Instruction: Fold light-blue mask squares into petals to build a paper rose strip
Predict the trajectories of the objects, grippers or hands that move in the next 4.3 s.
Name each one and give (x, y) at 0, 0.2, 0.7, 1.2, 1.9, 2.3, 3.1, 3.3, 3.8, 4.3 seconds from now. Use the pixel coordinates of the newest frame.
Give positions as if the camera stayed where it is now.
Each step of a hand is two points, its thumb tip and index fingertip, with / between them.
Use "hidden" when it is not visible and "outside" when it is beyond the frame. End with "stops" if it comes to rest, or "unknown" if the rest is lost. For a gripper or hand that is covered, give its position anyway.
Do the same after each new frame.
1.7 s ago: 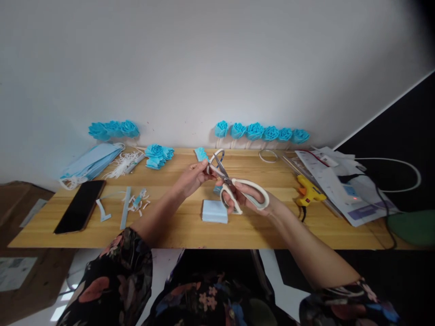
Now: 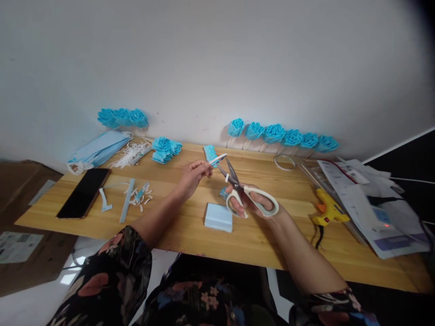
thin white tape roll: (215, 161) (214, 161) (222, 166) (223, 164) (219, 161) (216, 162) (221, 163) (223, 164) (221, 163) (224, 164)
left hand: (211, 164)/(208, 173) (209, 161)/(207, 173) (217, 168)/(214, 178) (219, 173)/(219, 178) (213, 166)/(214, 172) (208, 160)/(208, 174) (212, 165)/(213, 176) (215, 169)/(213, 179) (217, 173)/(214, 182) (217, 172)/(220, 176)
right hand: (250, 192)/(226, 191) (246, 188)/(225, 191) (242, 186)/(222, 188) (241, 183)/(223, 189) (244, 195)/(223, 191) (245, 189)/(223, 189) (241, 188)/(221, 190) stops

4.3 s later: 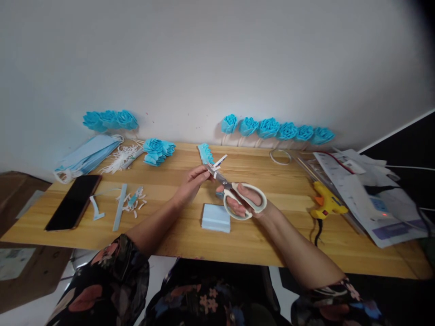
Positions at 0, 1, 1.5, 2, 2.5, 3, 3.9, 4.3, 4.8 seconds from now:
white-handled scissors: (232, 188) (230, 187) (219, 202) (237, 187) (232, 188) (231, 189) (235, 186) (233, 188) (232, 190)
thin white tape roll: (218, 163) (216, 161) (218, 164) (209, 162) (209, 164) (215, 167) (217, 164) (219, 163) (212, 161)
left hand: (211, 172)/(214, 175) (211, 171)/(213, 177) (213, 170)/(216, 172) (202, 161)/(207, 168) (202, 158)/(210, 172) (208, 170)/(212, 181) (209, 171)/(213, 182) (212, 170)/(213, 180) (205, 165)/(206, 172)
right hand: (237, 185)/(218, 193) (234, 186)/(217, 190) (218, 210)/(207, 202) (241, 186)/(222, 186) (238, 190)/(218, 191) (239, 188)/(217, 193) (241, 183)/(220, 190) (237, 185)/(218, 191) (239, 197)/(217, 192)

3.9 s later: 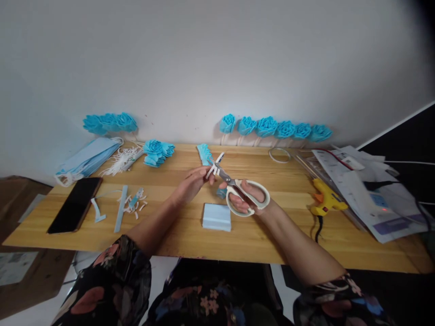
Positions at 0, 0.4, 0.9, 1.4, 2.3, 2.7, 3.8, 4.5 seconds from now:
thin white tape roll: (216, 163) (218, 162) (211, 161) (207, 161) (215, 167) (214, 165) (214, 161) (213, 161)
left hand: (209, 171)/(213, 181) (211, 169)/(212, 180) (205, 164)/(206, 172) (199, 156)/(202, 173) (207, 167)/(212, 178) (207, 168)/(211, 178) (209, 166)/(211, 172) (210, 166)/(211, 174)
right hand: (241, 181)/(220, 189) (236, 183)/(218, 190) (239, 195)/(217, 191) (242, 188)/(218, 190) (239, 185)/(218, 192) (238, 182)/(219, 189) (228, 187)/(216, 186) (237, 187)/(216, 188)

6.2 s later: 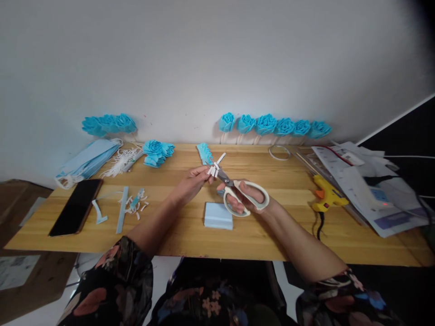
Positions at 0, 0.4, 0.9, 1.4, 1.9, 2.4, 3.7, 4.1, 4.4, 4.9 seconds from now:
white-handled scissors: (233, 186) (233, 186) (233, 186) (222, 201) (321, 158) (328, 195) (275, 200) (267, 185) (262, 183) (263, 188)
thin white tape roll: (219, 161) (218, 161) (218, 162) (218, 164) (225, 169) hidden (258, 167) stops
left hand: (212, 171)/(213, 179) (211, 171)/(212, 179) (212, 171)/(217, 174) (213, 169)/(218, 171) (224, 173)/(223, 178) unknown
right hand: (240, 182)/(220, 191) (240, 183)/(221, 191) (238, 183)/(220, 192) (224, 206)/(211, 202) (316, 163)/(305, 154) (351, 203)/(322, 195) (292, 201)/(279, 192) (284, 188)/(275, 184) (274, 184)/(270, 186) (260, 182)/(255, 180)

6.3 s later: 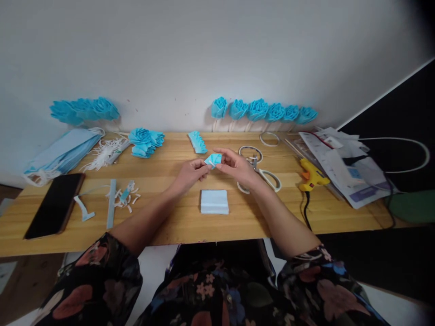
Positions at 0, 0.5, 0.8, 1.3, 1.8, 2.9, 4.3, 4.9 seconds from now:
small folded blue petal piece: (213, 160) (212, 167) (211, 167) (214, 167) (209, 165) (211, 163) (216, 171) (216, 171)
left hand: (214, 166)/(207, 171) (213, 165)/(210, 168) (213, 167)/(208, 168) (215, 169)/(209, 171) (211, 167)/(206, 169) (212, 163)/(209, 168) (219, 170)/(220, 171) (216, 172)/(222, 165)
right hand: (216, 165)/(212, 151) (215, 171)/(207, 155) (215, 172)/(207, 156) (216, 171)/(208, 155) (261, 147)/(255, 142) (257, 157)/(254, 158) (218, 177)/(214, 180) (220, 176)/(215, 177)

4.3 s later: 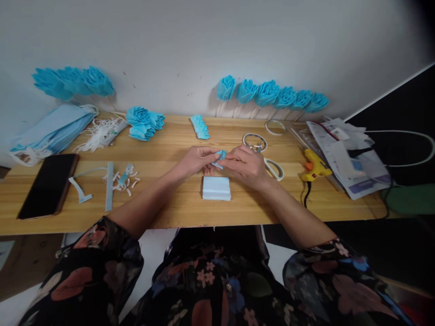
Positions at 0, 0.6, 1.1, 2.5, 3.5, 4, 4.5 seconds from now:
small folded blue petal piece: (220, 157) (220, 156) (221, 157) (216, 144) (219, 151) stops
short white tape piece: (217, 166) (219, 164) (219, 165) (215, 150) (217, 158) stops
left hand: (223, 156)/(224, 157) (220, 158)/(226, 151) (220, 159)/(227, 152) (213, 148)/(215, 132) (219, 150)/(216, 155) (222, 155)/(216, 162) (221, 154)/(213, 160)
right hand: (222, 163)/(217, 166) (225, 161)/(219, 163) (225, 163)/(219, 164) (213, 152)/(223, 157) (220, 152)/(224, 157) (221, 149)/(222, 153) (271, 144)/(267, 143)

